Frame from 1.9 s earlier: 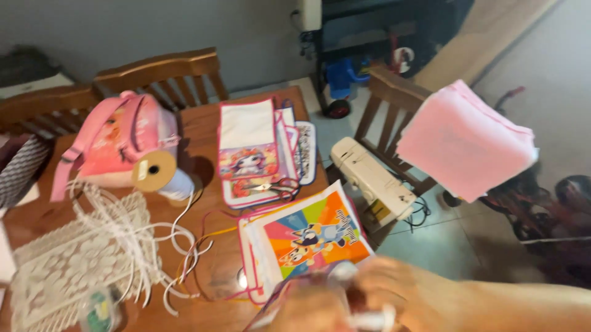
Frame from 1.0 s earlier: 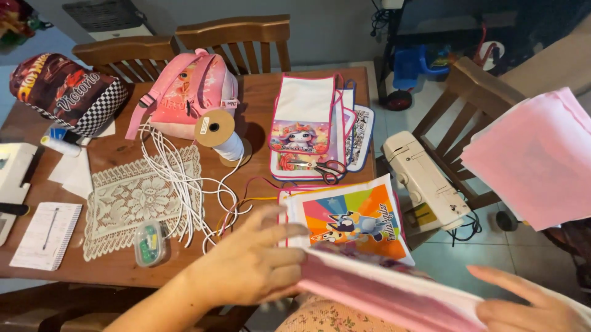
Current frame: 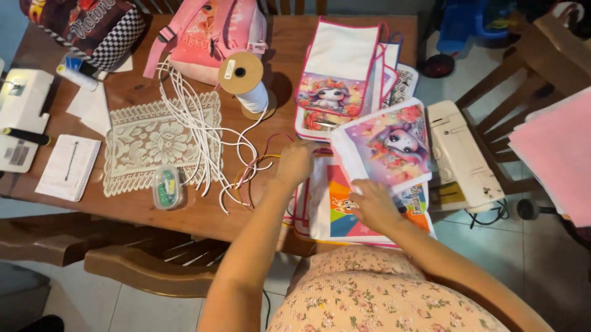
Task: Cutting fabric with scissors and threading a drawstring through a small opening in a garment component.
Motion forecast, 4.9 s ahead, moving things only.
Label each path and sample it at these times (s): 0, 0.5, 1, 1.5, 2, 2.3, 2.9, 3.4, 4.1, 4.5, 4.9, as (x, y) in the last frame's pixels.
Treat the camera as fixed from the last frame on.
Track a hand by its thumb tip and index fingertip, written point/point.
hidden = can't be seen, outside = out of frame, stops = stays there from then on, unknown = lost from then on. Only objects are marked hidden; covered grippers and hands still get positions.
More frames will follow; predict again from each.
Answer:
white drawstring cord: hidden hidden (223, 183) (232, 159) (264, 167) (272, 169) (275, 168) (277, 169) stops
small metal safety pin: hidden hidden hidden hidden (367, 205) (357, 210) (369, 203) (370, 207) (379, 210) (381, 212) (375, 215)
left hand: (312, 155)/(321, 146) (225, 170)/(225, 167) (220, 201)/(215, 196) (246, 174)/(248, 159) (345, 186)/(347, 184) (359, 189)/(365, 184) (359, 204)/(362, 197) (362, 210)/(367, 206) (371, 214)/(372, 213) (374, 217)/(377, 213) (374, 227)/(376, 224)
right hand: (350, 205)/(351, 199) (334, 205)/(339, 201) (346, 212)/(349, 208) (355, 218)/(359, 212) (371, 207)/(371, 200) (359, 217)/(359, 211) (375, 216)/(377, 208) (376, 218)/(376, 215) (375, 223)/(383, 215) (381, 226)/(394, 213) (376, 236)/(408, 216)

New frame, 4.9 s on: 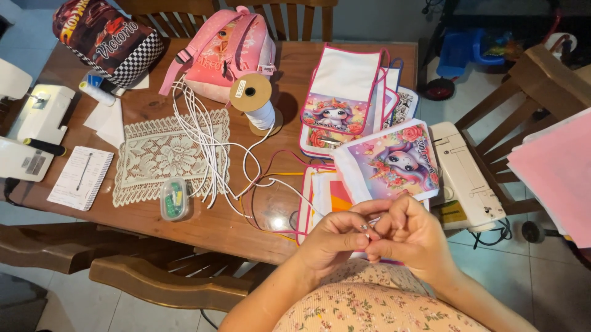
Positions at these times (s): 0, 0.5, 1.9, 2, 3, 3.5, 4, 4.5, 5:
pink and white unicorn drawstring bag: (387, 165) (387, 165) (390, 185) (396, 195) (379, 211) (385, 215) (387, 222) (389, 224) (385, 226)
white drawstring cord: (281, 183) (284, 182) (456, 261) (450, 260) (443, 245) (447, 280) (436, 256) (426, 244) (419, 233)
small metal safety pin: (368, 227) (365, 228) hidden hidden (402, 209) (408, 215) hidden hidden hidden
left hand: (367, 238)/(369, 235) (368, 236)/(374, 223) (410, 178)/(423, 174) (415, 199)/(420, 206) (396, 213)/(398, 210) (398, 215)/(400, 216) (397, 226)/(392, 219) (397, 230)/(394, 229) (399, 234)/(394, 234)
right hand: (369, 247)/(400, 228) (369, 247)/(388, 231) (478, 231)/(462, 236) (462, 231)/(448, 238) (439, 215)/(428, 208) (419, 220)/(418, 215) (415, 225)/(413, 224) (422, 236)/(420, 232) (414, 230)/(413, 224)

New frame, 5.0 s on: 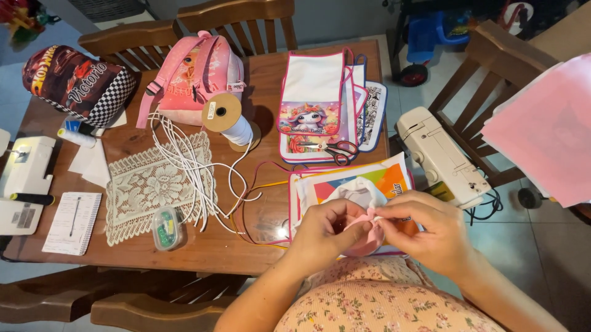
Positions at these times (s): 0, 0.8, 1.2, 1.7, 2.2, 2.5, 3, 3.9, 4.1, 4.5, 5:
pink and white unicorn drawstring bag: (358, 219) (365, 245) (355, 234) (362, 243) (357, 244) (363, 247) (357, 229) (367, 242) (357, 228) (360, 236) (356, 227)
left hand: (368, 225)/(364, 226) (372, 273)/(370, 247) (370, 267)/(356, 250) (365, 270)/(359, 259) (360, 268)/(353, 263) (363, 274)/(347, 268) (353, 252)/(340, 252) (366, 274)/(364, 248) (355, 249)/(350, 246) (358, 268)/(358, 247) (351, 249)/(353, 242)
right hand: (378, 220)/(376, 214) (376, 275)/(376, 254) (373, 271)/(366, 252) (367, 274)/(356, 256) (370, 274)/(365, 264) (367, 280)/(355, 265) (382, 256)/(371, 238) (367, 265)/(363, 260) (369, 254)/(366, 247) (367, 269)/(353, 257) (367, 254)/(359, 246)

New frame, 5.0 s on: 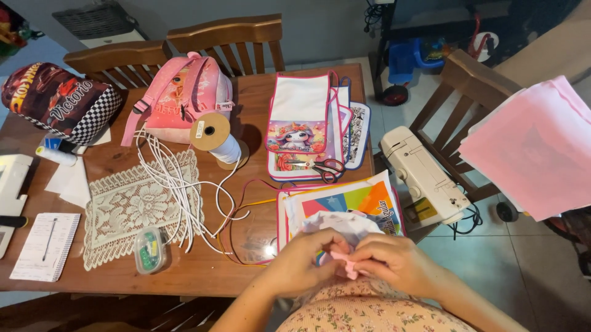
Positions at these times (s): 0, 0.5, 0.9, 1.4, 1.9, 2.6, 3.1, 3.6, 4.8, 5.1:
pink and white unicorn drawstring bag: (344, 242) (349, 252) (348, 244) (369, 235) (344, 252) (346, 252) (345, 246) (370, 241) (343, 245) (349, 263)
left hand: (340, 264)/(341, 257) (351, 276)/(336, 257) (351, 256)/(339, 259) (335, 247)/(324, 248) (354, 280)/(339, 258) (350, 281)/(339, 258) (345, 269)/(340, 268) (324, 251)/(316, 255) (344, 255)/(339, 257) (352, 270)/(342, 249)
right hand: (355, 269)/(348, 261) (356, 276)/(344, 267) (358, 260)/(348, 248) (402, 226)/(393, 210) (357, 277)/(345, 261) (353, 277)/(341, 258) (354, 277)/(350, 267) (408, 215)/(403, 207) (355, 256)/(353, 250) (357, 266)/(349, 259)

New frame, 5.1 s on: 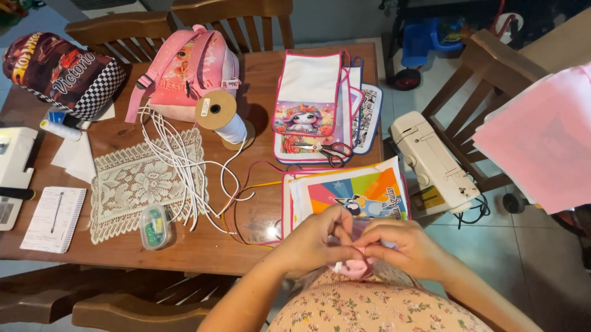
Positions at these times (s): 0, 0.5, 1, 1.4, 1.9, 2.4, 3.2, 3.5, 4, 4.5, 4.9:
pink and white unicorn drawstring bag: (356, 251) (357, 238) (361, 233) (354, 246) (357, 242) (355, 236) (357, 235) (355, 235) (354, 234) (356, 240) (357, 244)
left hand: (358, 258)/(349, 237) (355, 247)/(346, 250) (355, 245)/(352, 247) (352, 267)/(350, 262) (357, 264)/(345, 259) (347, 238)/(343, 241) (354, 238)/(349, 237) (347, 240)/(341, 244) (355, 243)/(349, 241) (354, 254)/(350, 250) (346, 251)/(334, 255)
right hand: (363, 254)/(355, 246) (373, 248)/(364, 240) (382, 246)/(369, 232) (367, 270)/(355, 260) (362, 259)/(359, 259) (372, 240)/(368, 236) (368, 239)/(363, 232) (371, 234)/(367, 230) (363, 242)/(358, 239) (367, 258)/(359, 251) (374, 250)/(367, 245)

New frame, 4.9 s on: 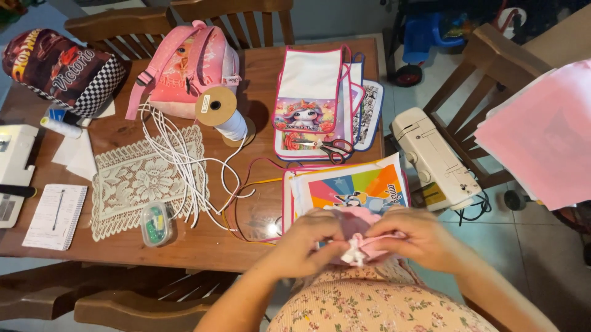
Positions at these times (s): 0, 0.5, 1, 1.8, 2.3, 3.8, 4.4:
pink and white unicorn drawstring bag: (358, 238) (389, 248) (358, 227) (366, 194) (370, 214) (352, 236) (353, 231)
white drawstring cord: hidden (382, 195) (354, 167) hidden hidden hidden hidden
left hand: (347, 245)/(335, 249) (287, 300)/(290, 299) (359, 225)/(359, 229) (372, 174)/(361, 178) (380, 208)/(367, 183) (359, 267)/(352, 247) (356, 250)/(343, 238)
right hand: (376, 244)/(368, 239) (541, 209)/(476, 219) (373, 238)/(369, 226) (406, 178)/(406, 172) (391, 211)/(381, 196) (363, 262)/(354, 248) (365, 245)/(361, 241)

